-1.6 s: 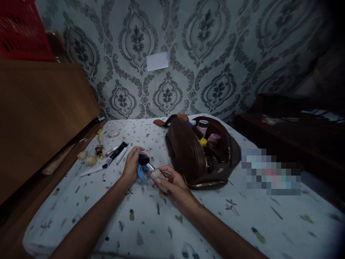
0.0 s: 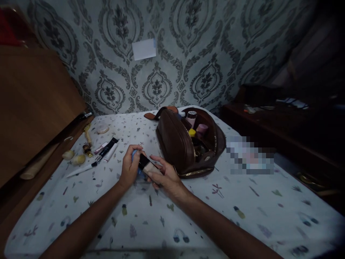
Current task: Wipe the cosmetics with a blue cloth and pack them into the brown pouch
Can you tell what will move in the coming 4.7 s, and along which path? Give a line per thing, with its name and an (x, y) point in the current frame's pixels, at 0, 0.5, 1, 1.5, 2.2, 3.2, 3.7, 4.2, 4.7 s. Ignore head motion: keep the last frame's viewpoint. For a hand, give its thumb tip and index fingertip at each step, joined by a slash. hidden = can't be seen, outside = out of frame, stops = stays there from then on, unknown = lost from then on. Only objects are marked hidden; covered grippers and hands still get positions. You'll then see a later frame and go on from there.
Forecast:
foundation bottle with black cap: (149, 168) (150, 170) (150, 166) (148, 171) (148, 170) (233, 139) (236, 131) (212, 142) (210, 148)
blue cloth: (137, 164) (137, 162) (138, 163) (142, 155) (143, 159) (194, 183) hidden hidden hidden
left hand: (141, 149)/(142, 150) (141, 150)/(142, 150) (134, 144)/(139, 146) (146, 154)/(150, 149) (148, 155)/(151, 154) (201, 184)/(200, 159) (197, 186)/(202, 171) (195, 188)/(204, 169) (196, 187)/(204, 168)
right hand: (147, 172)/(150, 157) (147, 171)/(143, 164) (148, 169)/(144, 160) (149, 170)/(147, 156) (144, 177)/(147, 158) (227, 149)/(238, 105) (224, 135)/(254, 107) (206, 149)/(208, 128) (208, 151)/(204, 144)

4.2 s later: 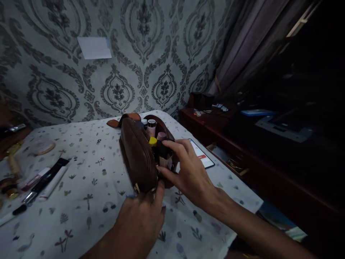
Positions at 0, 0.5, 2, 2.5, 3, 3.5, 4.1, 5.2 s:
blue cloth: hidden hidden (124, 181) (113, 183) (121, 183) (127, 180) (124, 182) (116, 175)
left hand: (156, 206)/(163, 182) (157, 205)/(163, 181) (153, 185)/(157, 179) (136, 189)/(148, 177) (131, 192)/(150, 179) (138, 190)/(152, 179) (134, 192)/(151, 179) (138, 182)/(147, 171)
right hand: (162, 163)/(160, 143) (163, 166)/(159, 159) (177, 167)/(165, 159) (163, 167)/(160, 156) (168, 168)/(166, 162) (164, 164)/(164, 161) (159, 166)/(157, 161) (170, 169)/(162, 161)

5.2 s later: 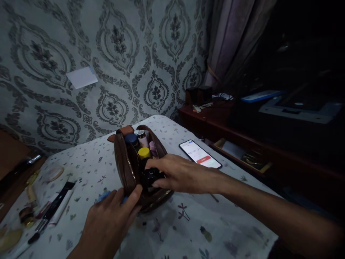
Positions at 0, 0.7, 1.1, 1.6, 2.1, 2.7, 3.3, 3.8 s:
foundation bottle with black cap: (151, 176) (141, 170) (143, 176) (140, 177) hidden hidden hidden hidden
right hand: (156, 184)/(146, 176) (138, 174)/(140, 165) (145, 187)/(138, 178) (143, 187)/(141, 179) (145, 169)/(131, 163) (141, 168)/(129, 164) (136, 173)/(124, 160) (137, 172)/(125, 161)

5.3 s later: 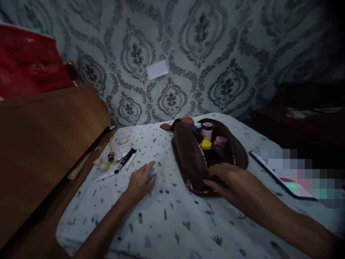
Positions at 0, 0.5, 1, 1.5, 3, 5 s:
blue cloth: (151, 173) (130, 170) (119, 153) (123, 151) (148, 146) (116, 149)
round pale pink compact: (123, 141) (123, 141) (123, 141) (125, 139) (151, 151) (151, 152)
left hand: (154, 175)/(155, 163) (132, 166)/(134, 164) (120, 139)/(119, 137) (125, 139)/(122, 137) (151, 144)/(149, 144) (118, 140)/(116, 137)
right hand: (205, 177)/(211, 186) (190, 195)/(183, 192) (149, 188)/(144, 189) (149, 188)/(145, 190) (147, 191)/(142, 187) (149, 187)/(145, 190)

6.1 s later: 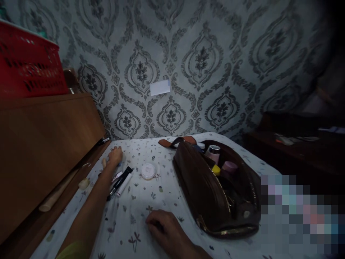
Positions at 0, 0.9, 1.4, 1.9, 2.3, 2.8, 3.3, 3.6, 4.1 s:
blue cloth: hidden hidden hidden (135, 170) (136, 172) (131, 178) (123, 187) (110, 186) (121, 157)
slim white tube: (124, 184) (124, 184) (124, 184) (124, 184) (124, 184) (124, 184) (124, 188) (124, 191) (137, 161)
left hand: (124, 153)/(121, 149) (132, 152)/(129, 148) (139, 158)/(137, 154) (143, 165)/(142, 161) (145, 164)/(143, 161) (135, 176)/(139, 167) (121, 195)/(133, 180) (110, 191)/(120, 181) (125, 161)/(128, 152)

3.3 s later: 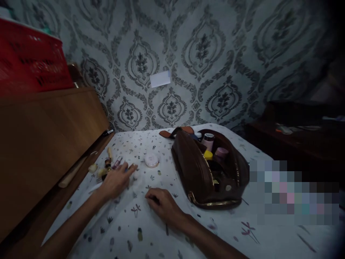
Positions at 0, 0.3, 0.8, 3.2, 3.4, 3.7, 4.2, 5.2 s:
blue cloth: (126, 170) (115, 170) (124, 146) (134, 172) (130, 177) (139, 184) (141, 193) (137, 170)
small shiny gold tube: hidden hidden hidden (136, 167) (133, 172) (140, 174) (144, 179) (155, 176)
slim white tube: (127, 172) (127, 174) (139, 148) stops
left hand: (125, 177)/(135, 165) (115, 174)/(123, 166) (127, 149)/(130, 142) (137, 166)/(139, 157) (135, 174)/(137, 163) (140, 166)/(137, 164) (143, 167)/(142, 174) (137, 164)/(140, 162)

